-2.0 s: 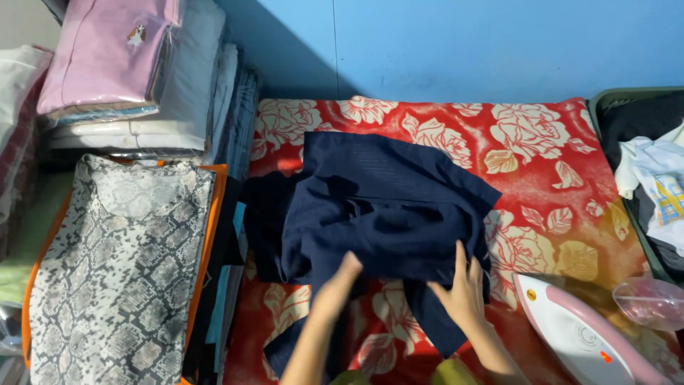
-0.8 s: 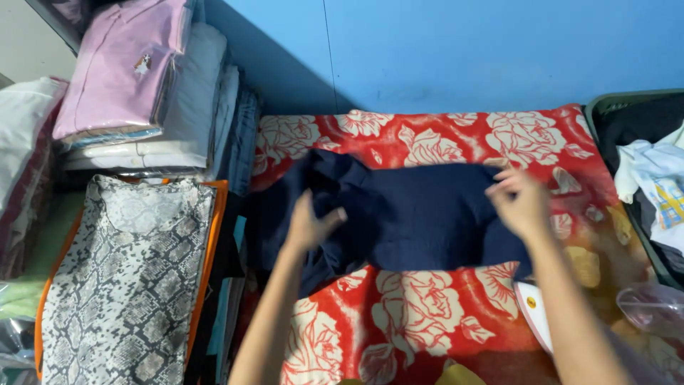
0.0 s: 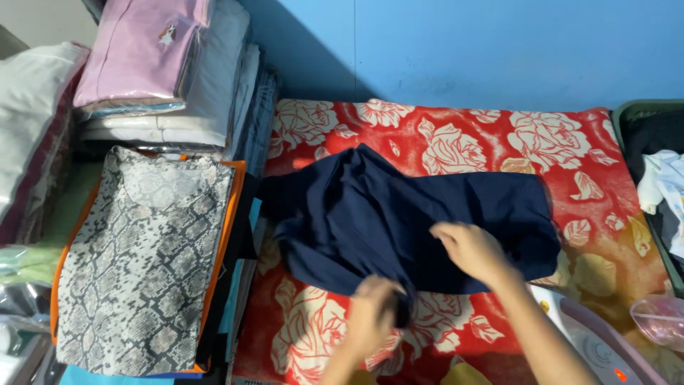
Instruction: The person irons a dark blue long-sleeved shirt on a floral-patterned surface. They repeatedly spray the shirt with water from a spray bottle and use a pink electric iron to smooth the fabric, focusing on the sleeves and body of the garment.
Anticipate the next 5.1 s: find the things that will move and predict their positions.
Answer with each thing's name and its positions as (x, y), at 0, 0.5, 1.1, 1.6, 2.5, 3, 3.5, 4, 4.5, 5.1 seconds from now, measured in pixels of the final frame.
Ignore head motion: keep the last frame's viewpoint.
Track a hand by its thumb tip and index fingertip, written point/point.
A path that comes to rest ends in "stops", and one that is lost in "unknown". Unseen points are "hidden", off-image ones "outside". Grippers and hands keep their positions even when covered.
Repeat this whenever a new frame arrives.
dark blue long-sleeved shirt: (390, 225) (393, 245) (425, 252) (315, 115) (350, 208) (362, 227) (377, 164) (355, 222) (369, 229) (373, 229)
pink and white electric iron: (593, 342) (593, 342) (593, 342) (593, 342) (578, 355) (568, 358) (562, 361) stops
left hand: (385, 298)/(395, 285) (413, 357)/(398, 343) (370, 336)/(389, 309) (196, 43)/outside (382, 282)/(375, 266) (362, 261)/(357, 264) (266, 187)/(249, 199) (309, 303)/(305, 323) (431, 259)/(432, 244) (473, 265)/(451, 224)
right hand: (440, 259)/(432, 255) (393, 174)/(392, 171) (621, 176)/(664, 160) (640, 106)/(649, 103) (523, 335)/(529, 331) (533, 173)/(556, 174) (626, 132)/(634, 130) (611, 252)/(615, 250) (593, 208)/(609, 213) (597, 205)/(608, 201)

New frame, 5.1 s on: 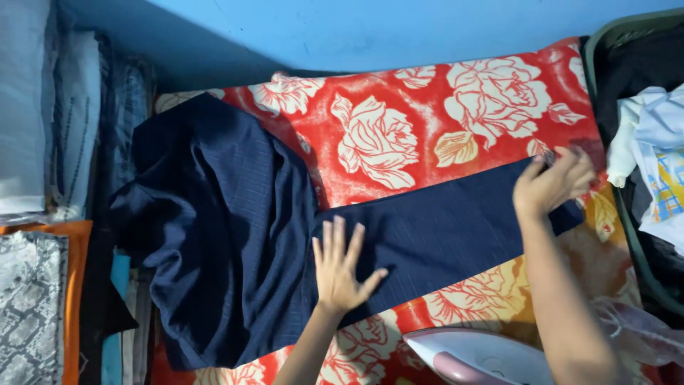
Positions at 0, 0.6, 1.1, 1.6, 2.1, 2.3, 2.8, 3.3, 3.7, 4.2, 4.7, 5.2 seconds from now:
clear spray bottle with purple nozzle: (639, 332) (639, 332) (639, 332) (546, 282) (492, 267) (487, 267) (509, 291) (628, 332) (637, 330) (534, 316) (672, 302) (664, 320)
left hand: (385, 269)/(354, 224) (327, 323)/(335, 295) (311, 324)/(315, 288) (308, 325)/(311, 288) (306, 324)/(309, 290) (304, 325)/(309, 290) (306, 323)/(303, 288) (307, 325)/(298, 287) (306, 325)/(297, 287) stops
right hand: (534, 162)/(545, 157) (535, 198)/(570, 178) (679, 349)/outside (511, 255)/(512, 227) (470, 251)/(473, 236) (470, 252)/(472, 237) (447, 286)/(457, 276) (541, 301)/(540, 279) (571, 300)/(578, 282) (459, 325)/(458, 306) outside (649, 306)/outside

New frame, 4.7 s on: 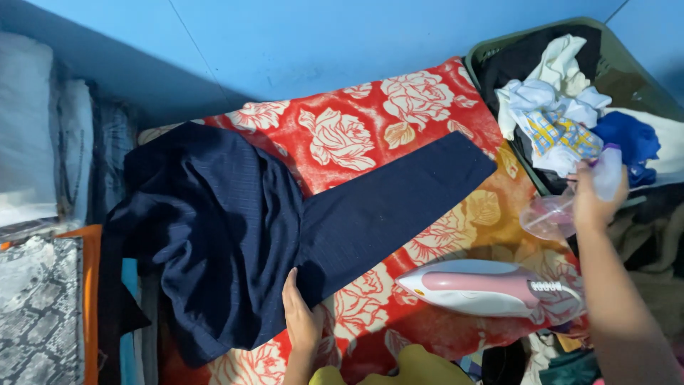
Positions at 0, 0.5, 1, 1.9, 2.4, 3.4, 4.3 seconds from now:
pink and white electric iron: (472, 289) (472, 289) (467, 292) (387, 213) (357, 217) (360, 249) (357, 254)
clear spray bottle with purple nozzle: (572, 203) (571, 215) (553, 220) stops
left hand: (312, 307)/(295, 272) (311, 306)/(294, 271) (318, 307)/(296, 274) (332, 293)/(285, 271) (332, 292)/(284, 271) (295, 308)/(277, 284) (294, 307)/(275, 284)
right hand: (575, 174)/(586, 157) (559, 207)/(622, 193) (466, 281)/(484, 279) (362, 202)/(389, 200) (328, 209)/(355, 202) (336, 270)/(352, 248) (329, 255)/(340, 259)

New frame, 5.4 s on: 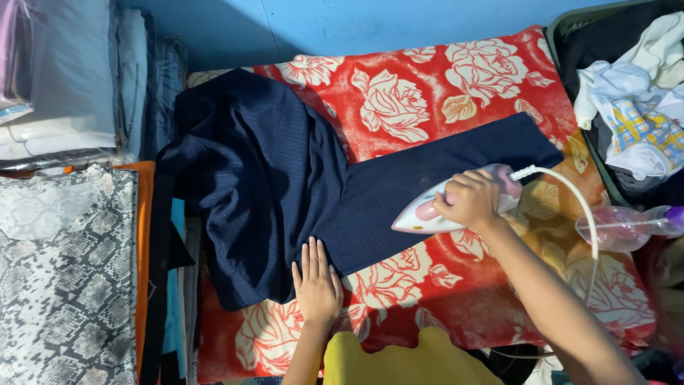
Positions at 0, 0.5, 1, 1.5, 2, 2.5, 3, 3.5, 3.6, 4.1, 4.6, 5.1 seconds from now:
pink and white electric iron: (457, 201) (497, 183) (388, 218) (362, 221) (359, 224) (362, 223) (379, 254) (432, 236) (431, 209) (438, 202) (460, 200) (489, 197)
left hand: (332, 270)/(317, 243) (331, 268)/(315, 240) (328, 209)/(335, 189) (324, 207)/(332, 187) (323, 212)/(331, 188) (323, 211)/(330, 187) (323, 212)/(329, 186) (339, 211)/(336, 186) (353, 213)/(349, 186) (373, 215)/(360, 190) (374, 215)/(360, 190) (383, 218)/(361, 190)
right hand: (440, 193)/(449, 196) (479, 155)/(498, 164) (393, 187)/(413, 166) (353, 185)/(368, 169) (354, 185)/(368, 169) (352, 189)/(365, 171) (365, 239)/(362, 209) (418, 232)/(405, 198) (422, 206)/(407, 175) (411, 188)/(408, 171) (441, 179)/(440, 162) (471, 171)/(475, 155)

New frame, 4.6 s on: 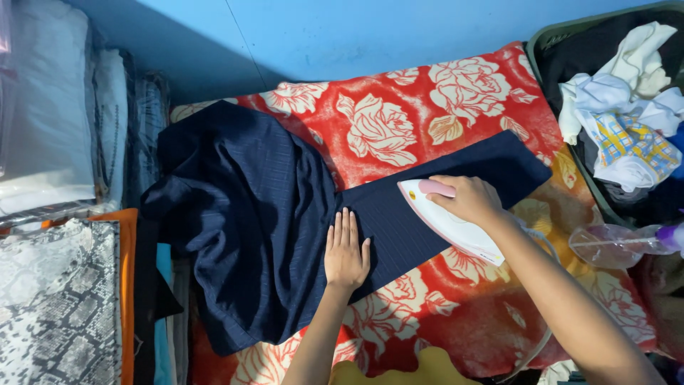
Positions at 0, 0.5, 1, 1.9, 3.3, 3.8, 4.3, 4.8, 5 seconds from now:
pink and white electric iron: (454, 219) (483, 214) (511, 208) (509, 308) (428, 256) (395, 247) (458, 218) (495, 200) (498, 194)
left hand: (368, 239)/(351, 214) (377, 242)/(353, 214) (376, 242)/(352, 214) (316, 317)/(316, 284) (309, 283)/(302, 260) (311, 281)/(296, 258) (333, 283)/(306, 257) stops
right hand: (433, 199)/(431, 181) (462, 188)/(466, 171) (495, 177)/(506, 162) (484, 297)/(471, 267) (399, 250)/(424, 243) (346, 264)/(368, 249) (422, 230)/(442, 218) (461, 185)/(485, 181) (463, 167)/(485, 164)

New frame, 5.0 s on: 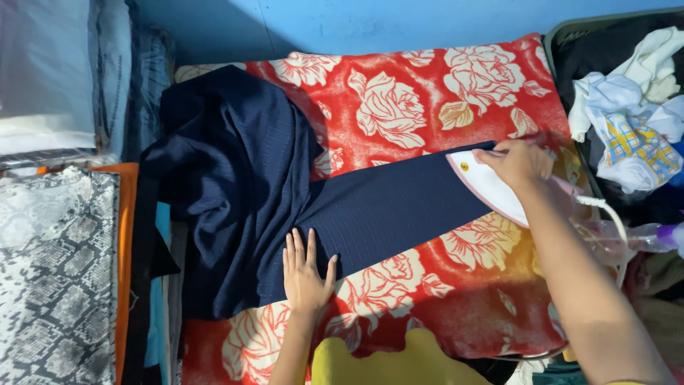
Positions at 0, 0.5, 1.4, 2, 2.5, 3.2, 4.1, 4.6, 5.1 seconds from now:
pink and white electric iron: (508, 187) (411, 197) (486, 181) (510, 184) (525, 209) (533, 246) (499, 258) (513, 261) (539, 281)
left hand: (337, 258)/(312, 231) (362, 255)/(320, 223) (359, 255)/(315, 223) (358, 253)/(311, 223) (358, 255)/(312, 223) (357, 254)/(315, 224) (357, 272)/(321, 236) unknown
right hand: (476, 157)/(498, 156) (367, 199)/(386, 190) (451, 160)/(471, 157) (483, 147)/(511, 148) (522, 148)/(544, 164) (544, 181)/(555, 195) (475, 212)/(490, 212) (489, 220)/(504, 215) (542, 224)/(563, 237)

